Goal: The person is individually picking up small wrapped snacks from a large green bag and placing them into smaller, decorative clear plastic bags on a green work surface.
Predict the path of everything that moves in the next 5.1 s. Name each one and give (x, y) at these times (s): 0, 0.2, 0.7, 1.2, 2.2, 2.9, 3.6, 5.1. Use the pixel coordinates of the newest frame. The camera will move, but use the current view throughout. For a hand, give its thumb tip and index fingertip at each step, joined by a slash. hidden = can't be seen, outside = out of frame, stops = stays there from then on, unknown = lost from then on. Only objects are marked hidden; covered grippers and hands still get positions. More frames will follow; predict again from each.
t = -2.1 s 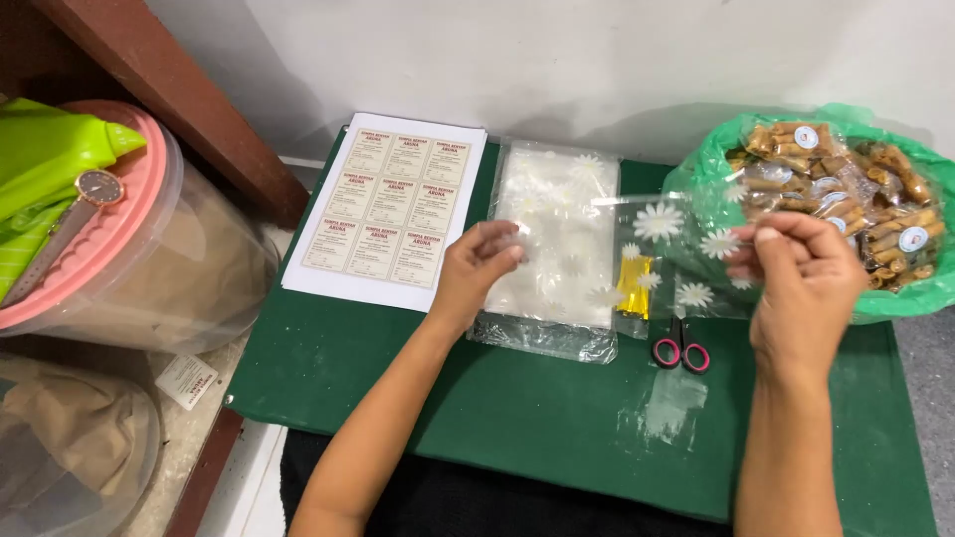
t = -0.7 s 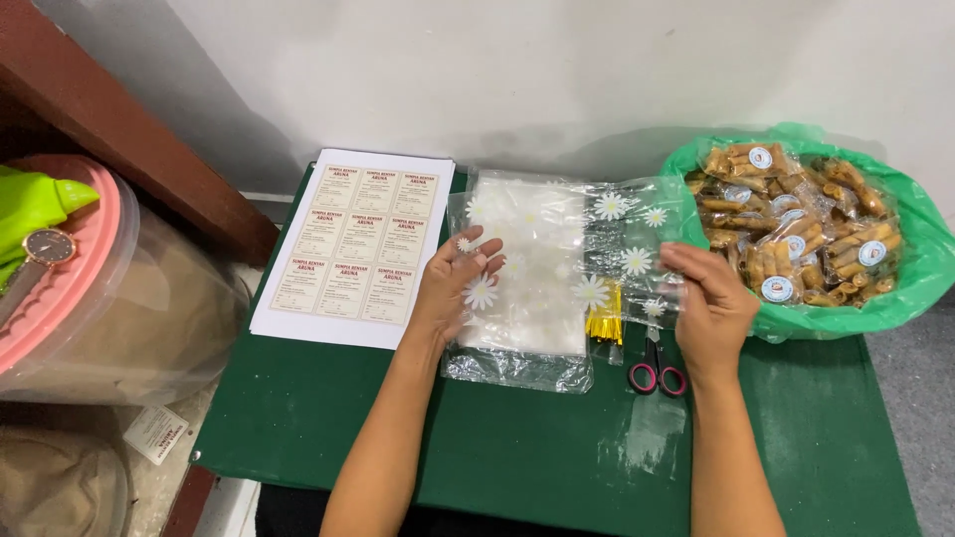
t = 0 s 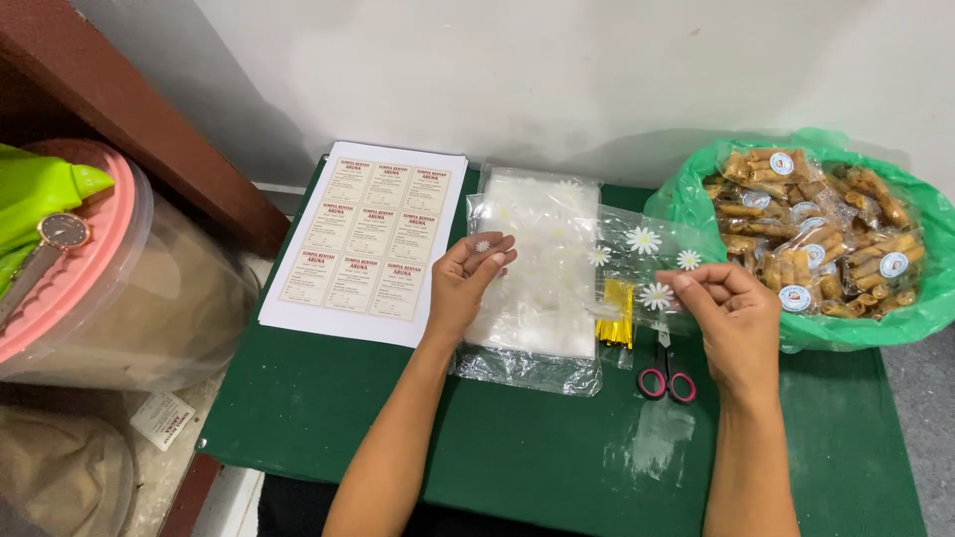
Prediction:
clear daisy-print plastic bag: (589, 257) (591, 257) (583, 273) (595, 301) (581, 239) (574, 230) (576, 228) (553, 230)
wrapped snack roll packet: (791, 280) (791, 280) (791, 280) (791, 280) (795, 280) (767, 253) (698, 267) (619, 265)
left hand: (504, 258)/(500, 234) (500, 256)/(501, 236) (501, 256)/(501, 237) (521, 273)/(526, 248) (490, 251)/(490, 235) (485, 248)/(484, 232) (483, 247)/(483, 232) (421, 253)/(421, 216)
right hand: (675, 274)/(680, 269) (681, 288)/(688, 277) (681, 300)/(661, 292) (635, 340)/(626, 255) (841, 274)/(836, 273) (789, 261)/(788, 240) (737, 272)/(733, 262) (655, 273)/(662, 265)

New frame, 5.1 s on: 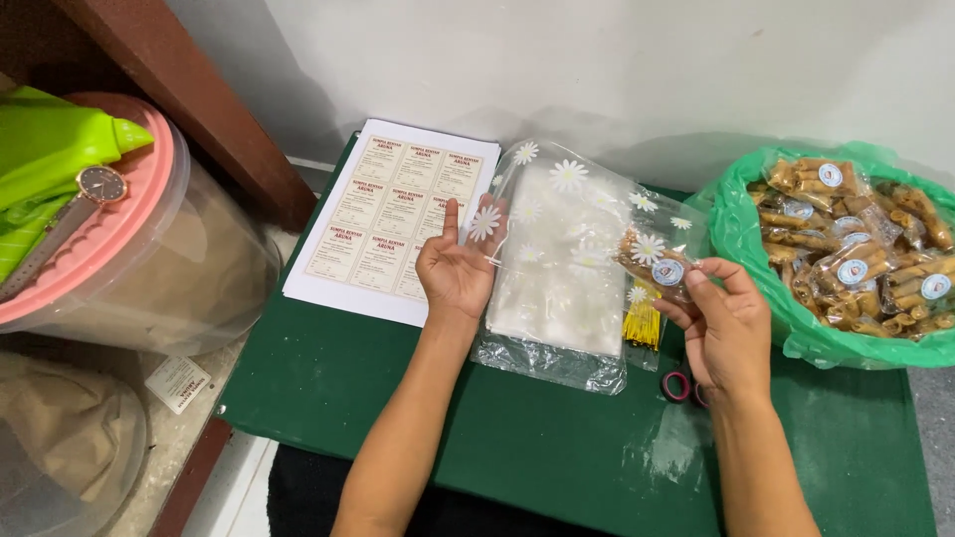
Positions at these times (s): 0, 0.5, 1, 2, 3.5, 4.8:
clear daisy-print plastic bag: (589, 224) (591, 240) (578, 269) (590, 288) (601, 308) (560, 264)
wrapped snack roll packet: (657, 264) (621, 280) (540, 291) (540, 267) (545, 280) (503, 259)
left hand: (454, 236)/(455, 200) (503, 238)/(482, 201) (497, 227)/(498, 236) (517, 239)/(517, 216) (540, 247)/(546, 241) (479, 225)/(491, 222)
right hand: (695, 275)/(702, 268) (662, 286)/(660, 264) (569, 323)/(568, 294) (551, 293)/(556, 282) (544, 295)/(555, 256) (640, 346)/(621, 346)

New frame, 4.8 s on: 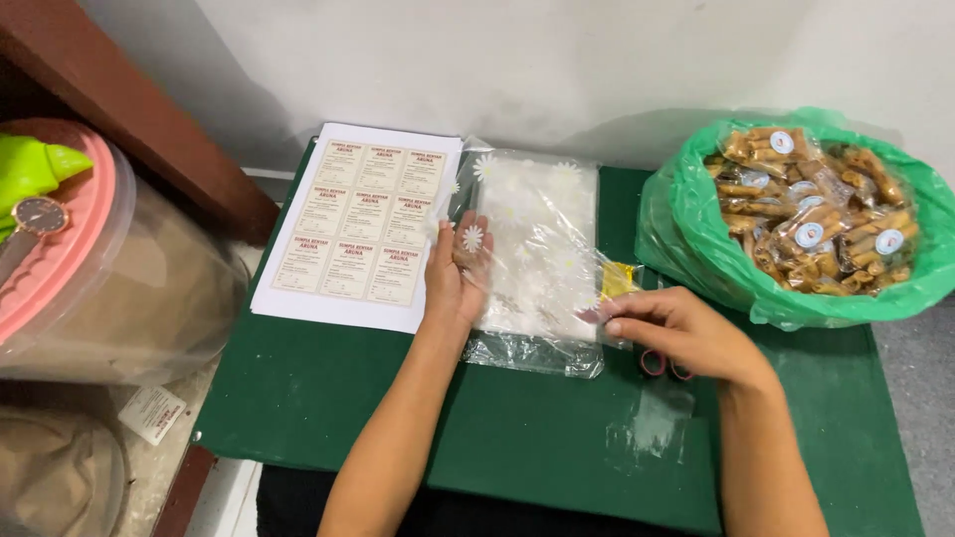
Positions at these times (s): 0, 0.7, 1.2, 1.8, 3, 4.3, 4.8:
wrapped snack roll packet: (472, 254) (472, 255) (473, 256) (471, 255) (461, 251) (448, 249) (460, 251)
wrapped snack roll packet: hidden (757, 227) (801, 211) (761, 225) (639, 266) (560, 277) (524, 253)
left hand: (444, 222)/(457, 218) (449, 222)/(460, 217) (451, 222)/(460, 219) (448, 223)/(456, 219) (432, 220)/(447, 215) (412, 223)/(431, 216) (425, 220)/(448, 211)
right hand: (610, 328)/(592, 329) (742, 219)/(739, 219) (817, 227)/(839, 212) (723, 243)/(724, 229) (666, 251)/(658, 236) (589, 291)/(578, 293) (554, 310)/(541, 298)

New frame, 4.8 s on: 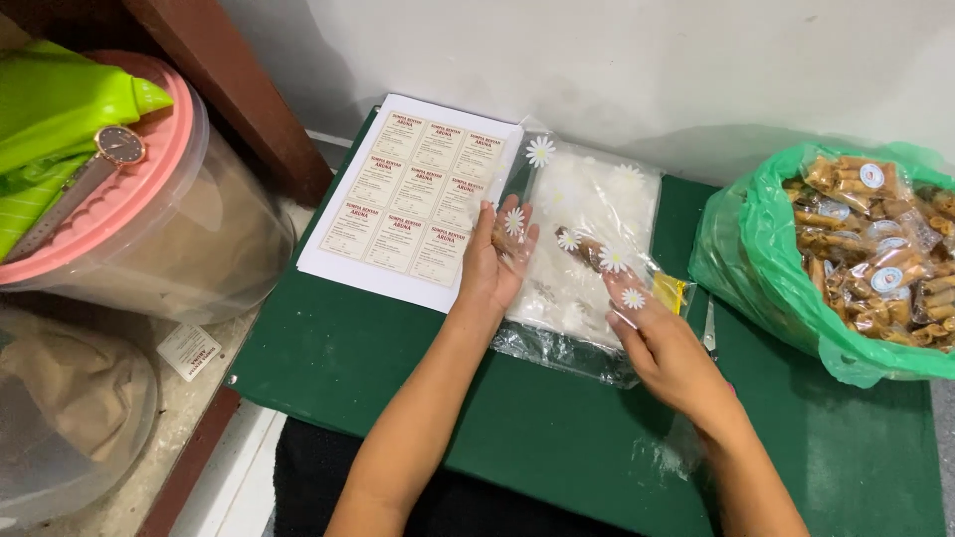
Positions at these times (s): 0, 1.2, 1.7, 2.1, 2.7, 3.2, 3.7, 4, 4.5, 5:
clear daisy-print plastic bag: (575, 246) (583, 275) (569, 247) (576, 252) (574, 257) stops
wrapped snack roll packet: (510, 239) (539, 257) (512, 243) (514, 244) (518, 246) (519, 247) (517, 246) (513, 246) (510, 245) (522, 248)
wrapped snack roll packet: (585, 249) (552, 265) (520, 251) (521, 253) (526, 255) (527, 254) (525, 252) (522, 252) (519, 250) (531, 251)
wrapped snack roll packet: (880, 282) (880, 282) (880, 282) (880, 282) (880, 282) (882, 250) (784, 305) (681, 346) (633, 313) (563, 274)
left hand: (482, 202)/(504, 197) (531, 210)/(531, 208) (496, 201)/(504, 201) (504, 204)/(505, 201) (509, 205)/(511, 201) (509, 207)/(508, 202) (504, 206)/(502, 201) (497, 206)/(498, 204) (491, 205)/(498, 203) (506, 206)/(508, 208)
right hand: (608, 312)/(595, 298) (556, 312)/(538, 287) (671, 337)/(645, 311) (923, 266)/(934, 247) (829, 269)/(891, 291) (895, 256)/(874, 270) (838, 306)/(801, 288) (707, 366)/(702, 330) (673, 360)/(640, 339) (599, 321)/(588, 300)

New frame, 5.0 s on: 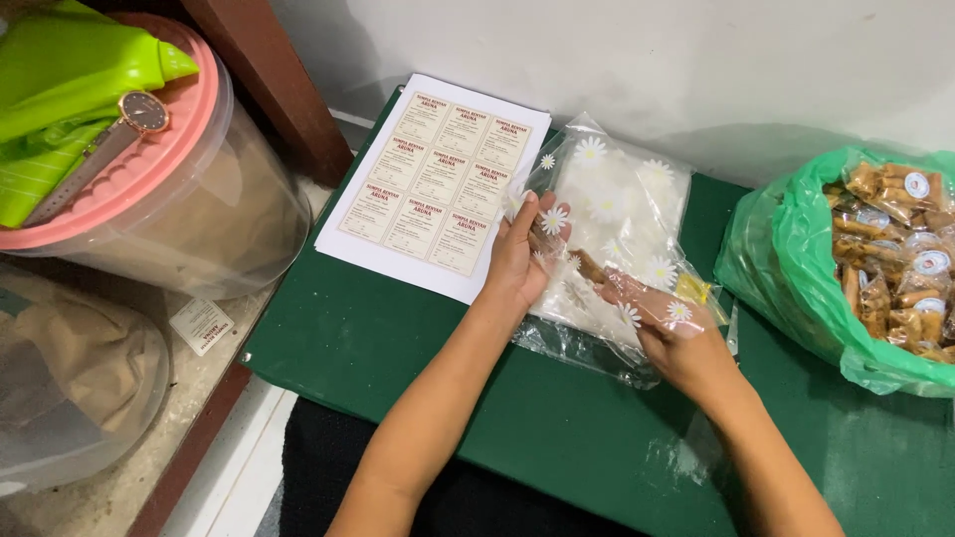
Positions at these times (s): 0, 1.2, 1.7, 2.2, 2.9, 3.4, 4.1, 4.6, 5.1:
clear daisy-print plastic bag: (600, 254) (619, 284) (618, 266) (601, 251) (607, 248) (604, 249) (601, 253) (599, 253) (607, 265)
wrapped snack roll packet: (591, 268) (585, 249) (566, 248) (549, 236) (554, 237) (552, 239) (541, 237) (542, 236) hidden
wrapped snack roll packet: hidden hidden hidden hidden (930, 243) (837, 282) (676, 332) (626, 294) (589, 222)
left hand: (533, 195)/(534, 197) (585, 214)/(572, 209) (565, 202)/(559, 198) (540, 193)/(535, 185) (545, 192)/(542, 185) (543, 193)/(539, 187) (526, 193)/(523, 186) (529, 193)/(524, 186) (557, 196)/(549, 191)
right hand: (625, 318)/(615, 296) (586, 287)/(593, 235) (610, 323)/(595, 274) (891, 265)/(884, 255) (933, 244)/(940, 237) (845, 292)/(861, 278) (705, 348)/(708, 332) (695, 354)/(644, 319) (591, 310)/(585, 254)

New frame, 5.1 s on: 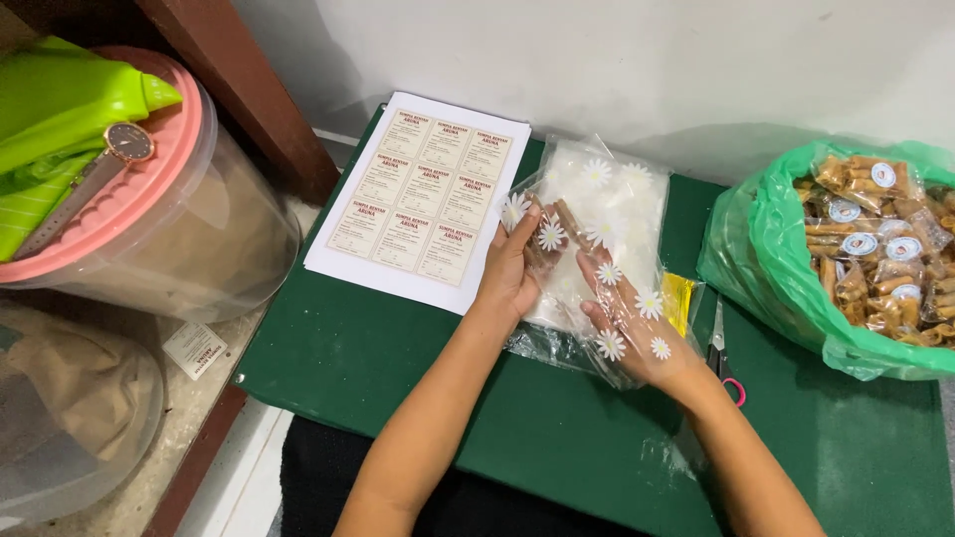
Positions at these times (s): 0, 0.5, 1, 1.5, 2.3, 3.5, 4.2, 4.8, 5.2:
wrapped snack roll packet: (567, 227) (559, 217) (563, 213) (545, 211) (538, 212) (521, 210) (526, 211) (545, 213) (543, 212)
wrapped snack roll packet: (846, 243) (846, 243) (846, 243) (846, 243) (845, 246) (658, 329) (630, 308) (599, 244) (575, 239)
left hand: (536, 203)/(530, 199) (550, 209)/(543, 202) (558, 211)/(550, 204) (534, 200)/(533, 193) (531, 206)/(522, 188) (513, 204)/(506, 194) (517, 206)/(506, 195) (537, 211)/(532, 206) (534, 205)/(529, 199)
right hand: (574, 313)/(565, 259) (579, 287)/(574, 259) (586, 259)/(576, 224) (615, 343)/(595, 293) (853, 244)/(864, 237) (674, 369)/(677, 319) (667, 330)/(637, 335) (605, 332)/(598, 282) (581, 296)/(576, 257)

